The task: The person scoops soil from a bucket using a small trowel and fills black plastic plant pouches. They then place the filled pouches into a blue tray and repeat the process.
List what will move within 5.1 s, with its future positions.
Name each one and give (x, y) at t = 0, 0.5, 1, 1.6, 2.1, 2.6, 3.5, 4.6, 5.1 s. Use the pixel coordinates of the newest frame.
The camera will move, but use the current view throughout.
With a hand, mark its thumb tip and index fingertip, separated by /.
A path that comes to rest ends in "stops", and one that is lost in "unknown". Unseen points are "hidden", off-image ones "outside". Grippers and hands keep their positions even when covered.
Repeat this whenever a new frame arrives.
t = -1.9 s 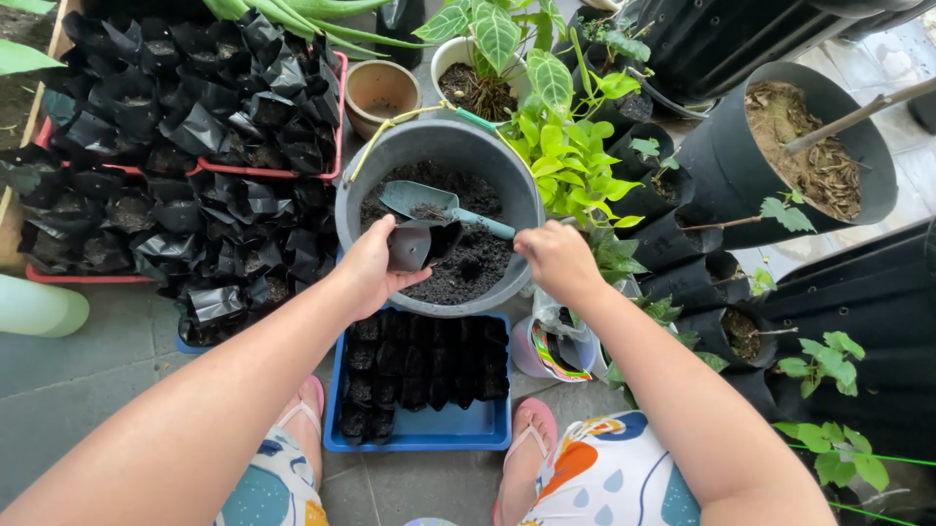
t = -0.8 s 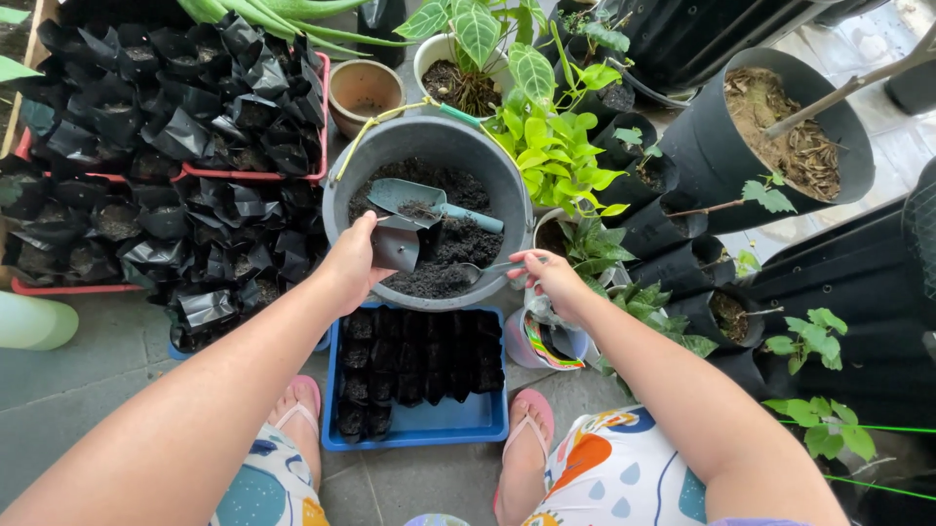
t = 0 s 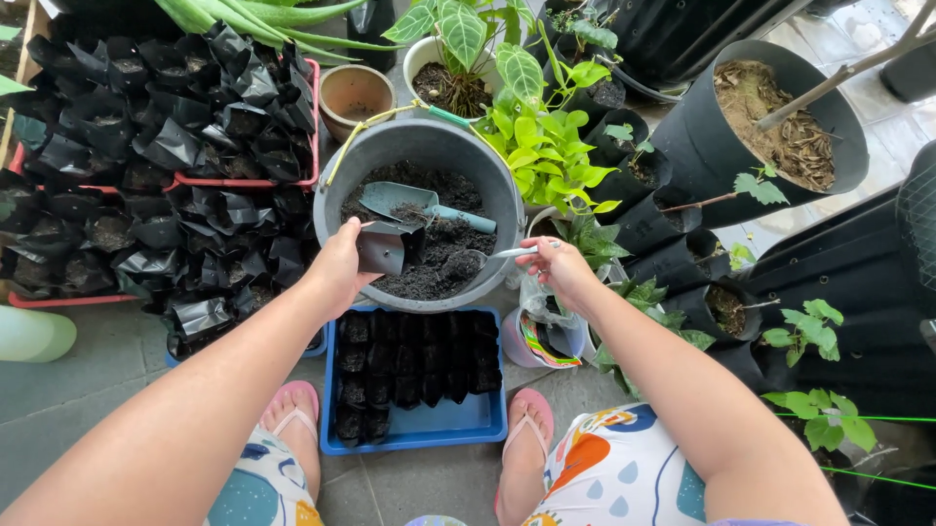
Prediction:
black plastic plant pouch: (388, 250) (390, 246) (398, 252) (395, 252) (389, 250) (394, 255) (411, 219) (414, 232) (400, 234)
metal spoon: (490, 257) (452, 258) (444, 268) (493, 266) (492, 249) (477, 232) (448, 232) (436, 257) (435, 218)
left hand: (356, 212)/(385, 219) (358, 208)/(389, 214) (366, 211)/(399, 218) (366, 213)/(396, 219) (357, 213)/(387, 216) (358, 221)/(386, 227) (372, 195)/(408, 194) (386, 203)/(416, 197) (368, 214)/(397, 222)
right hand: (541, 238)/(521, 242) (474, 262)/(465, 259) (447, 258)/(446, 268) (537, 248)/(518, 252) (546, 228)/(523, 234) (537, 197)/(510, 207) (474, 254)/(456, 249) (460, 276)/(451, 269) (463, 240)/(452, 233)

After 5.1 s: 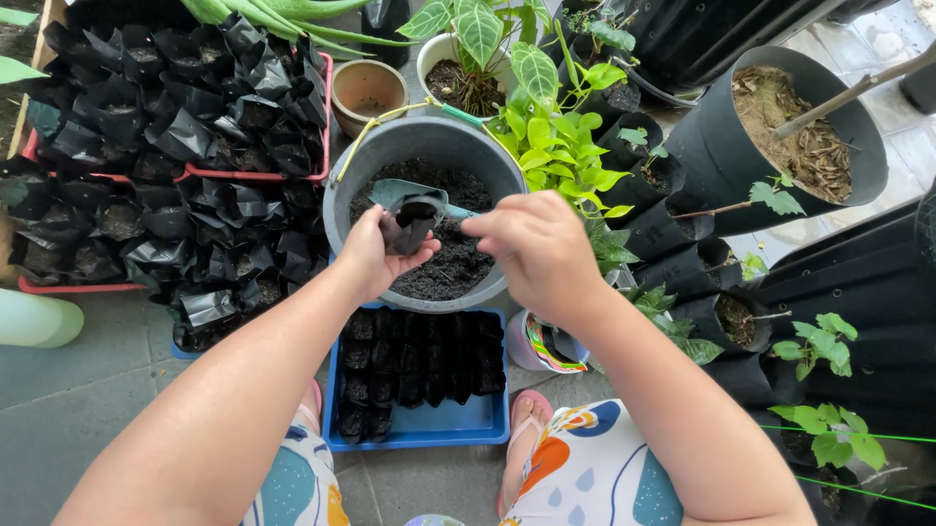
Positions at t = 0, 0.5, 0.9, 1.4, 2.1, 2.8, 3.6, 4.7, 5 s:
black plastic plant pouch: (409, 228) (393, 200) (402, 201) (409, 214) (409, 227) (403, 230) (432, 236) (441, 241) (420, 232)
metal spoon: (448, 210) (436, 239) (448, 251) (461, 265) (497, 268) (514, 232) (497, 219) (471, 226) (464, 223)
left hand: (378, 206)/(407, 216) (358, 179)/(392, 188) (366, 172)/(397, 183) (371, 182)/(398, 194) (375, 192)/(411, 193) (366, 199)/(399, 200) (406, 209)/(438, 212) (413, 206)/(452, 207) (387, 216)/(412, 223)
right hand: (474, 233)/(464, 226) (454, 238)/(448, 238) (408, 249)/(422, 262) (477, 247)/(462, 255) (543, 256)/(522, 257) (578, 210)/(551, 216) (540, 193)/(517, 202) (494, 237)/(481, 242) (492, 238)/(481, 239)

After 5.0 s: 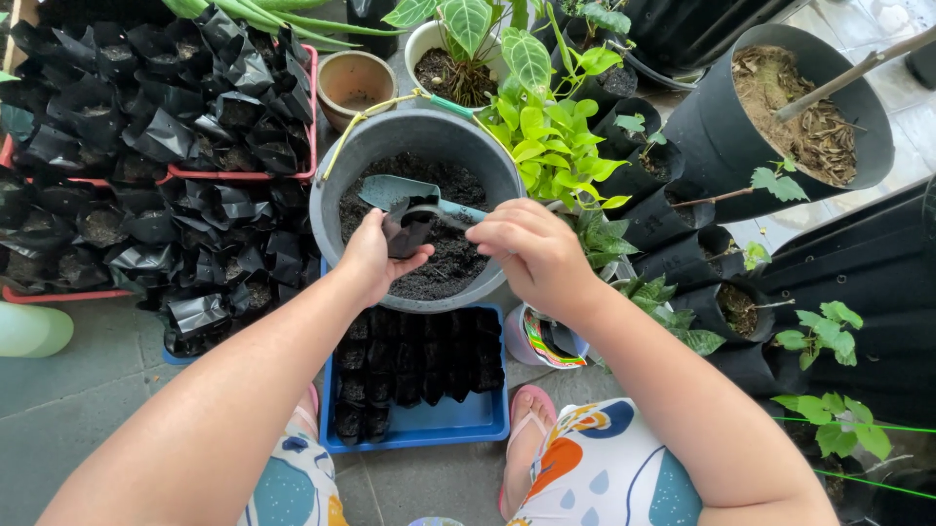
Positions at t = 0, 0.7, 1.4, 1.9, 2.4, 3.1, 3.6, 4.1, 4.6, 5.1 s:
black plastic plant pouch: (409, 228) (383, 209) (397, 222) (402, 227) (404, 231) (403, 228) (403, 231) (420, 231) (414, 238) (418, 244)
metal spoon: (449, 219) (482, 260) (466, 263) (494, 259) (504, 254) (513, 237) (507, 212) (470, 215) (446, 233) (433, 241)
left hand: (374, 212)/(401, 218) (340, 185)/(366, 194) (355, 193)/(383, 203) (363, 196)/(393, 203) (365, 202)/(396, 200) (362, 201)/(396, 198) (368, 203)/(399, 203) (385, 201)/(420, 207) (384, 202)/(427, 208) (400, 204)/(440, 218)
right hand: (479, 234)/(468, 235) (492, 245)/(489, 248) (475, 256)/(476, 263) (533, 246)/(516, 247) (548, 242)/(529, 242) (565, 219)/(545, 220) (569, 176)/(545, 188) (497, 204)/(483, 207) (482, 255)/(463, 248) (456, 271)/(449, 256)

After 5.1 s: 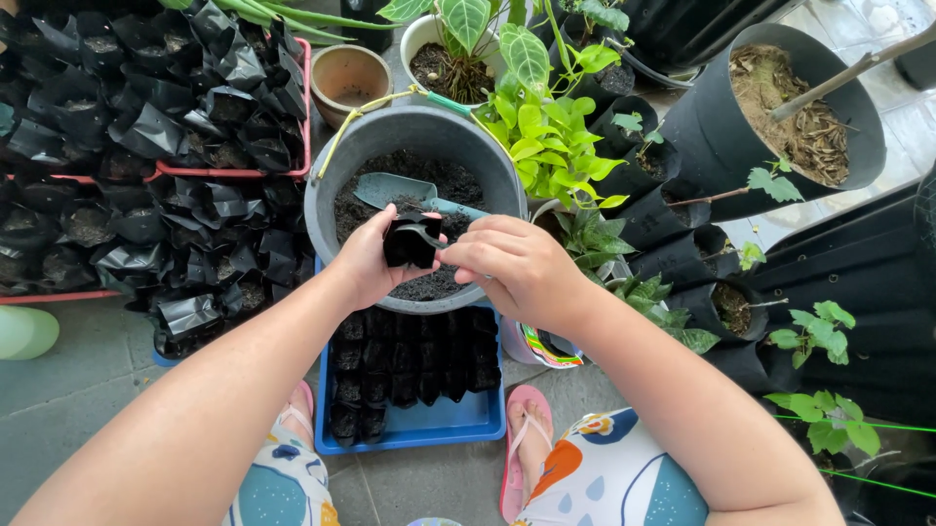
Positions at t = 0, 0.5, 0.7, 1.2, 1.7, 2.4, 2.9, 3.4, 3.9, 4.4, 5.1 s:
black plastic plant pouch: (412, 241) (362, 206) (358, 204) (371, 214) (381, 218) (384, 223) (387, 224) (386, 225) (417, 234) (412, 237) (420, 242)
metal spoon: (430, 240) (490, 176) (454, 210) (403, 286) (456, 263) (497, 260) (486, 236) (498, 204) (473, 217) (448, 231) (436, 250)
left hand: (394, 201)/(435, 214) (319, 186)/(349, 195) (322, 185)/(364, 192) (336, 187)/(373, 200) (344, 189)/(364, 200) (345, 195)/(374, 198) (348, 197)/(380, 195) (344, 201)/(378, 199) (382, 208)/(413, 217) (382, 201)/(415, 214) (392, 207)/(429, 215)
right hand: (454, 270)/(446, 255) (531, 187)/(507, 180) (478, 209)/(471, 208) (414, 285)/(413, 285) (487, 240)/(468, 251) (544, 241)/(523, 247) (542, 220)/(518, 223) (577, 171)/(548, 182) (499, 198)/(490, 208) (471, 257)/(465, 253) (445, 283)/(445, 273)

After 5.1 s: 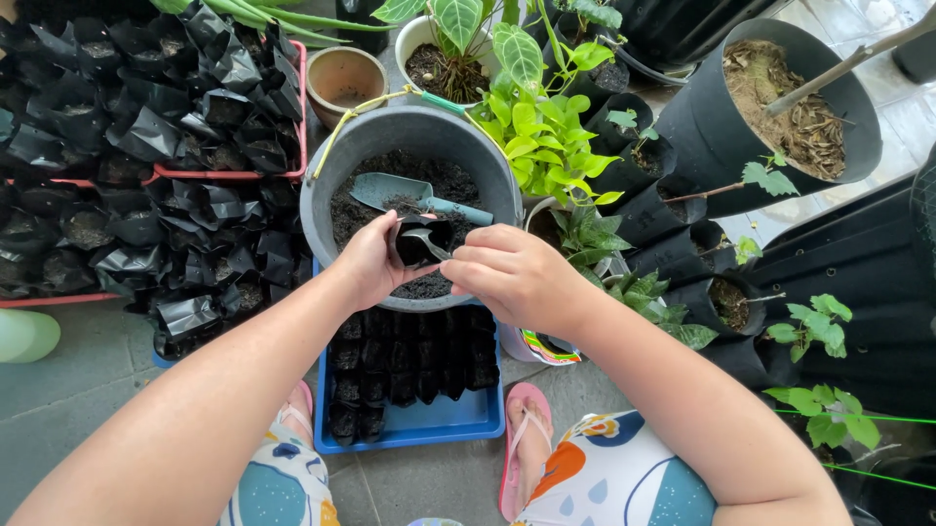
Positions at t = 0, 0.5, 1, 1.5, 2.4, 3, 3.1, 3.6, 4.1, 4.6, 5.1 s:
black plastic plant pouch: (420, 243) (385, 219) (386, 219) (396, 228) (389, 227) (410, 238) (407, 239) (410, 247) (423, 243) (433, 248) (422, 247)
metal spoon: (434, 248) (483, 220) (473, 265) (487, 257) (498, 209) (426, 245) (426, 241) (424, 254) (455, 224) (449, 232) (474, 217)
left hand: (392, 207)/(429, 215) (342, 204)/(375, 218) (350, 204)/(374, 221) (360, 208)/(376, 220) (355, 208)/(385, 197) (385, 204)/(416, 214) (383, 207)/(409, 218) (385, 208)/(417, 213) (392, 209)/(426, 206) (410, 215)/(443, 215) (400, 216)/(433, 228)
right hand: (443, 282)/(444, 271) (500, 209)/(498, 212) (482, 254)/(483, 260) (523, 237)/(504, 241) (566, 175)/(541, 186) (434, 298)/(432, 275) (436, 298)/(437, 275) (439, 290)/(435, 277) (487, 248)/(462, 246) (467, 238)/(455, 236) (510, 203)/(495, 196)

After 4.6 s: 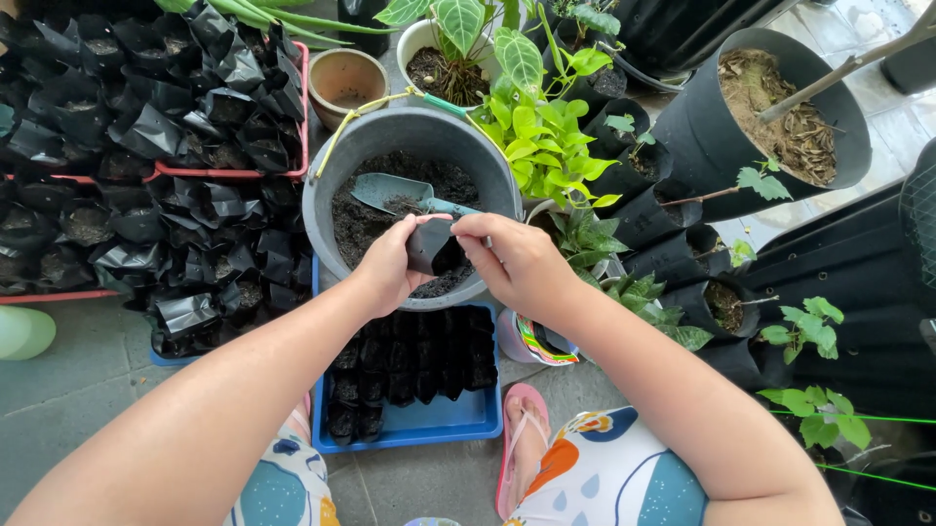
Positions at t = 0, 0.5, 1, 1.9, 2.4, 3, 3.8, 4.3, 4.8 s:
metal spoon: (452, 229) (477, 216) (470, 233) (464, 216) (506, 234) (495, 228) (483, 216) (454, 216) (445, 243)
left hand: (411, 215)/(443, 215) (400, 215)/(433, 227) (412, 226)/(439, 235) (397, 206)/(433, 206) (404, 209)/(435, 198) (406, 213)/(436, 203) (396, 212)/(425, 215) (389, 209)/(432, 224) (400, 208)/(441, 215)
right hand: (469, 235)/(458, 233) (512, 201)/(497, 195) (512, 197)/(489, 187) (509, 227)/(482, 221) (543, 178)/(528, 181) (511, 195)/(499, 185) (529, 183)/(502, 185) (494, 227)/(468, 224) (488, 264)/(457, 257)

